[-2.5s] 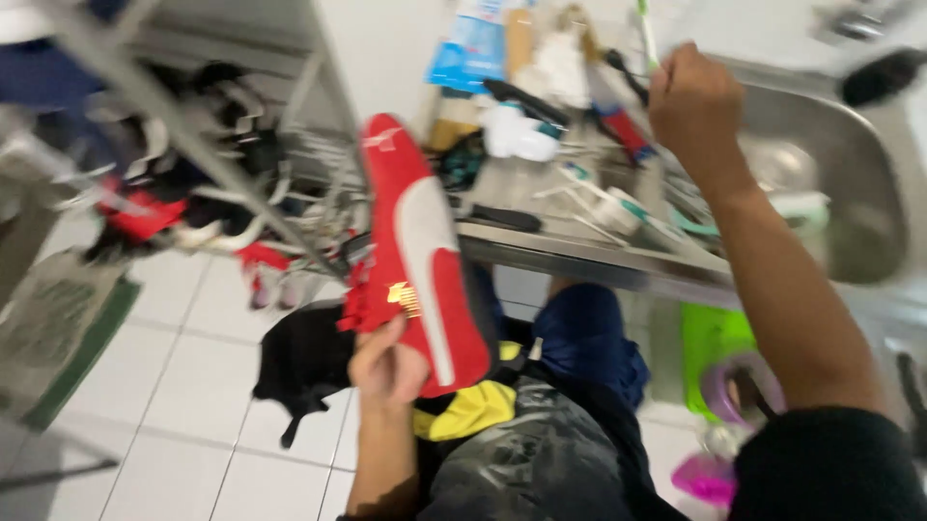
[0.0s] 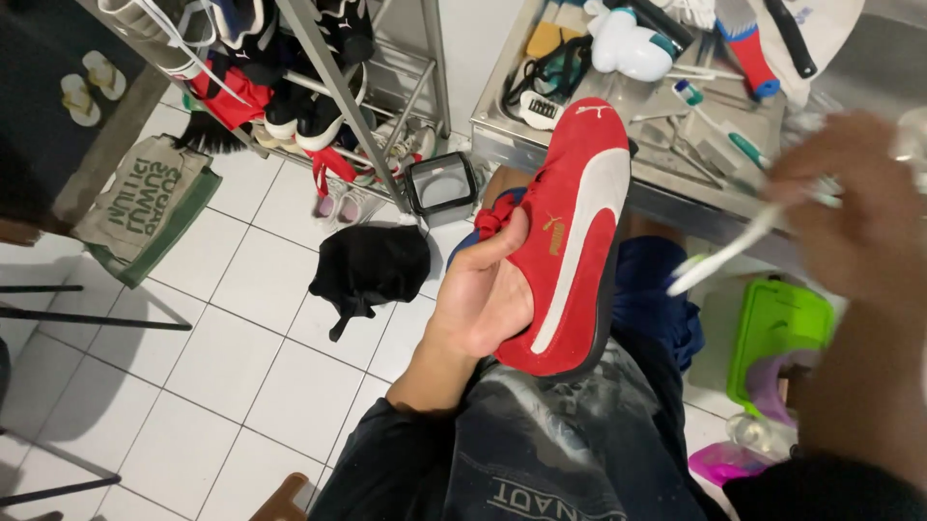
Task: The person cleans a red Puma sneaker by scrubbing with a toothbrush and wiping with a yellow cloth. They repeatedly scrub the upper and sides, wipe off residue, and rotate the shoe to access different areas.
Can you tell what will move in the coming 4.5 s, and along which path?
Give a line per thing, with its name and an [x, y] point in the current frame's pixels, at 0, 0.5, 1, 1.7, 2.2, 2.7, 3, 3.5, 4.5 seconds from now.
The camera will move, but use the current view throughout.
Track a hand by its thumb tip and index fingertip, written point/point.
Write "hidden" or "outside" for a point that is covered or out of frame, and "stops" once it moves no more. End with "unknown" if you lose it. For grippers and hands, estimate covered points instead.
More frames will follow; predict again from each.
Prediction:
red Puma sneaker: [568, 239] [547, 205] [562, 230] [567, 240] [572, 238] [580, 236] [593, 233] [599, 240] [611, 242]
white and green toothbrush: [753, 232] [787, 221] [818, 211] [621, 241] [634, 237] [642, 217] [660, 201] [670, 195] [704, 181]
left hand: [519, 215]/[568, 205] [472, 226]/[529, 194] [503, 212]/[549, 187] [529, 227]/[585, 214] [531, 227]/[587, 211] [539, 231]/[594, 214] [543, 240]/[603, 223] [546, 245]/[609, 230] [553, 254]/[613, 236]

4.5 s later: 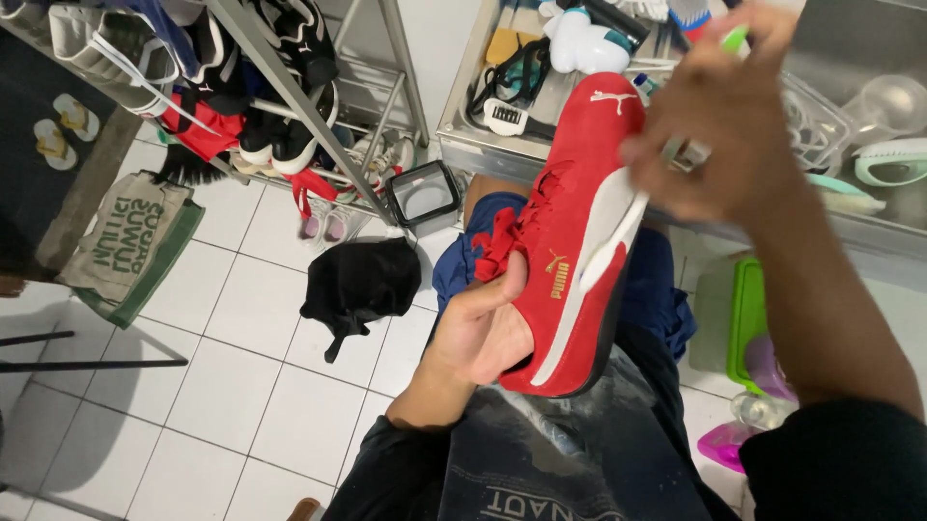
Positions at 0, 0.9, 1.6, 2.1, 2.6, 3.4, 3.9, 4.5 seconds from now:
red Puma sneaker: [575, 239] [576, 237] [560, 232] [520, 196] [459, 209] [466, 219] [464, 224] [509, 227]
white and green toothbrush: [656, 171] [643, 201] [607, 230] [789, 92] [746, 132] [719, 146] [713, 176] [584, 278]
left hand: [519, 257]/[577, 233] [521, 253]/[580, 233] [510, 240]/[566, 215] [454, 228]/[499, 190] [412, 336]/[454, 243] [381, 273]/[436, 205] [388, 284]/[435, 223] [443, 239]/[498, 202]
right hand: [626, 145]/[648, 161] [609, 169]/[638, 190] [577, 202]/[613, 219] [844, 72]/[783, 97] [751, 146]/[754, 166] [756, 127]/[736, 136] [742, 165]/[722, 159] [554, 244]/[592, 258]

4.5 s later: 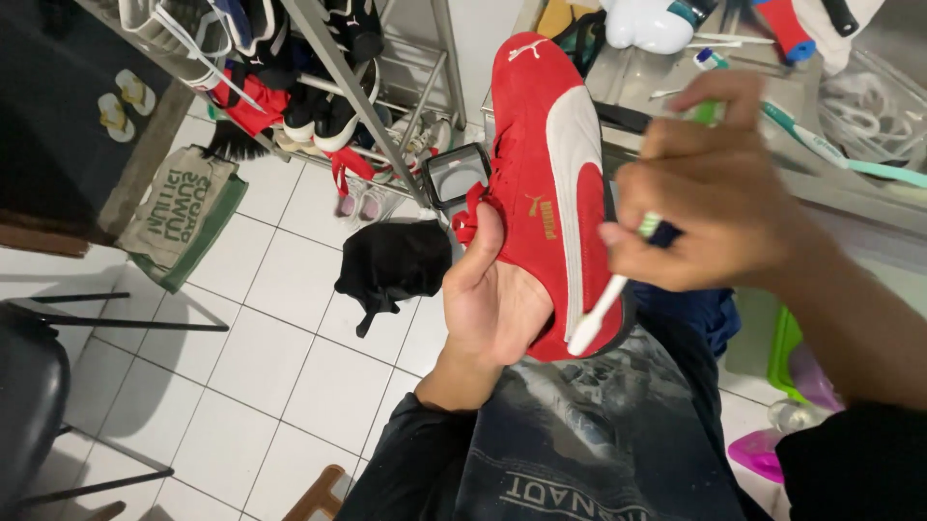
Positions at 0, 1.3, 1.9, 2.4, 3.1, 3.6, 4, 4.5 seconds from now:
red Puma sneaker: [553, 200] [603, 211] [601, 205] [557, 164] [488, 138] [472, 143] [473, 140] [454, 146]
white and green toothbrush: [645, 234] [741, 200] hidden outside outside outside stops
yellow and gray cloth: hidden hidden hidden [540, 322] [540, 322] [540, 322] [525, 321] [623, 306]
left hand: [485, 209]/[543, 173] [533, 223]/[605, 196] [532, 217]/[598, 191] [475, 193]/[543, 159] [461, 197]/[476, 143] [431, 184]/[462, 136] [427, 180]/[453, 134] [407, 176]/[430, 129]
right hand: [600, 217]/[640, 232] [642, 171]/[671, 191] [645, 221]/[672, 269] outside/[847, 27] outside [604, 254]/[601, 258] [544, 322]/[529, 298] [630, 249]/[634, 214]

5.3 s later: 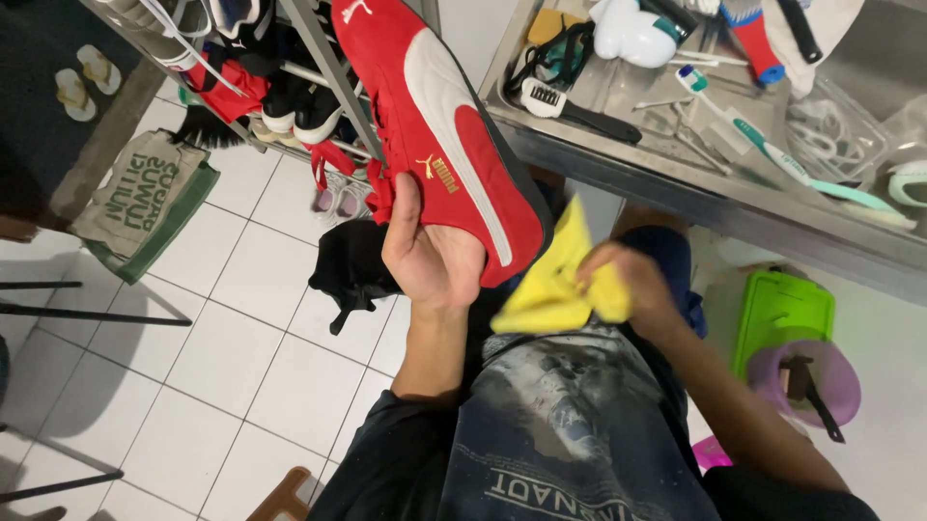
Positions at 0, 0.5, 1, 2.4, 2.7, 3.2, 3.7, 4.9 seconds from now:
red Puma sneaker: [442, 142] [468, 153] [469, 160] [414, 136] [447, 143] [479, 154] [473, 150] [544, 163]
yellow and gray cloth: [565, 287] [562, 315] [581, 295] [726, 330] [663, 339] [619, 277] [563, 292] [669, 347]
left hand: [394, 172]/[418, 127] [407, 172]/[442, 135] [455, 209]/[468, 148] [378, 209]/[409, 145] [394, 205]/[437, 148] [424, 208]/[459, 155] [422, 210]/[462, 162] [468, 191]/[527, 155]
right hand: [627, 252]/[584, 271] [561, 295]/[557, 280] [577, 290]/[597, 291] [771, 300]/[756, 269] [661, 275]/[629, 250] [616, 286]/[613, 258] [545, 298]/[541, 287] [732, 267]/[715, 249]

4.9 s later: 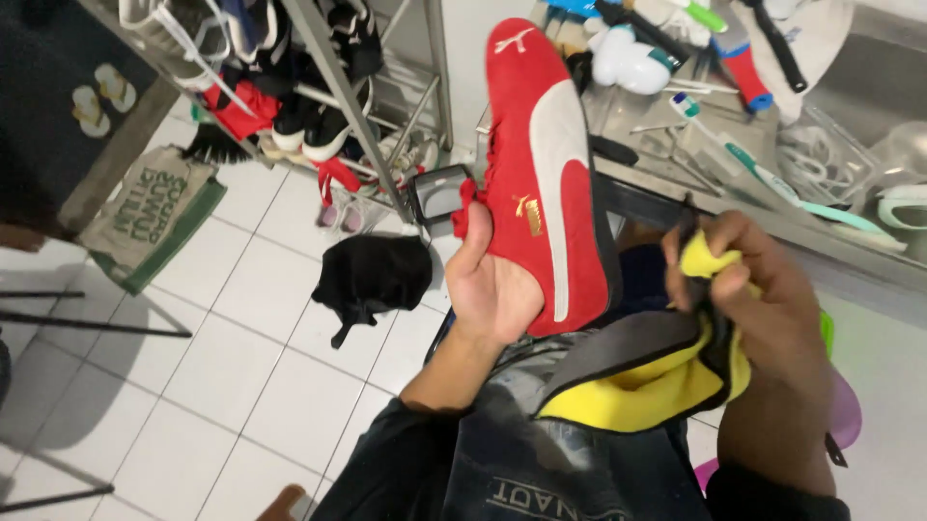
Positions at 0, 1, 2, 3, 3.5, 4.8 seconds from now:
red Puma sneaker: [546, 181] [527, 179] [528, 181] [521, 187] [509, 184] [480, 159]
yellow and gray cloth: [666, 355] [625, 282] [636, 239] [616, 272] [597, 271] [556, 340]
left hand: [473, 206]/[530, 173] [494, 253]/[549, 199] [485, 250]/[543, 198] [497, 257]/[540, 200] [483, 263]/[519, 207] [428, 233]/[463, 181]
right hand: [725, 279]/[709, 263] [581, 285]/[570, 275] [642, 244]/[625, 222] [629, 302]/[597, 271] [604, 309]/[572, 273] [558, 326]/[538, 307]

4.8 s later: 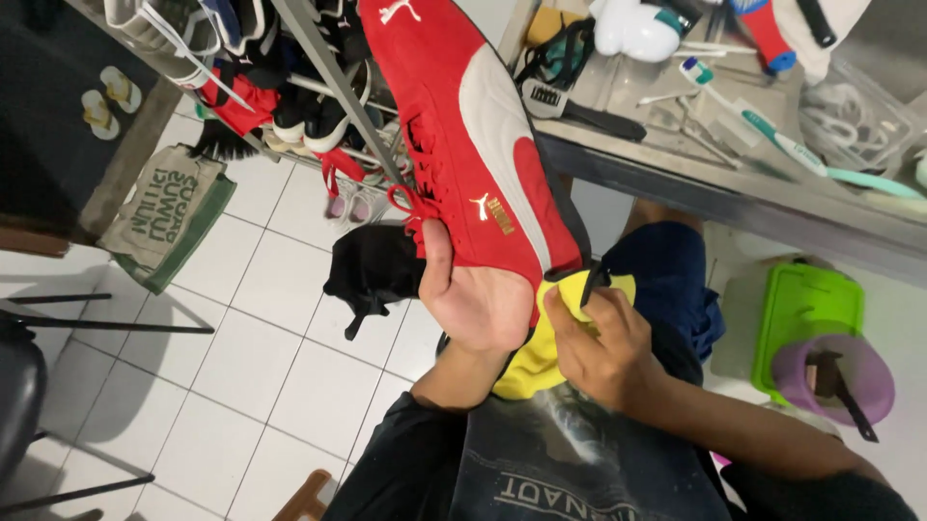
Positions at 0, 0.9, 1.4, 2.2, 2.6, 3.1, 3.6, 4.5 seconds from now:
red Puma sneaker: [471, 145] [728, 187] [770, 16] [595, 77] [630, 103] [574, 93] [569, 106] [570, 113]
left hand: [421, 225]/[454, 168] [676, 92]/[725, 138] [508, 144]/outside [464, 144]/[447, 90] [539, 197]/[509, 122] [504, 192]/[482, 134] [486, 205]/[460, 139] [485, 213]/[459, 138]
right hand: [561, 315]/[539, 296] [814, 195]/[703, 146] [846, 117]/[803, 31] [785, 148]/[702, 50] [831, 156]/[780, 53] [624, 206]/[683, 128] [668, 216]/[685, 161] [674, 238]/[687, 176]

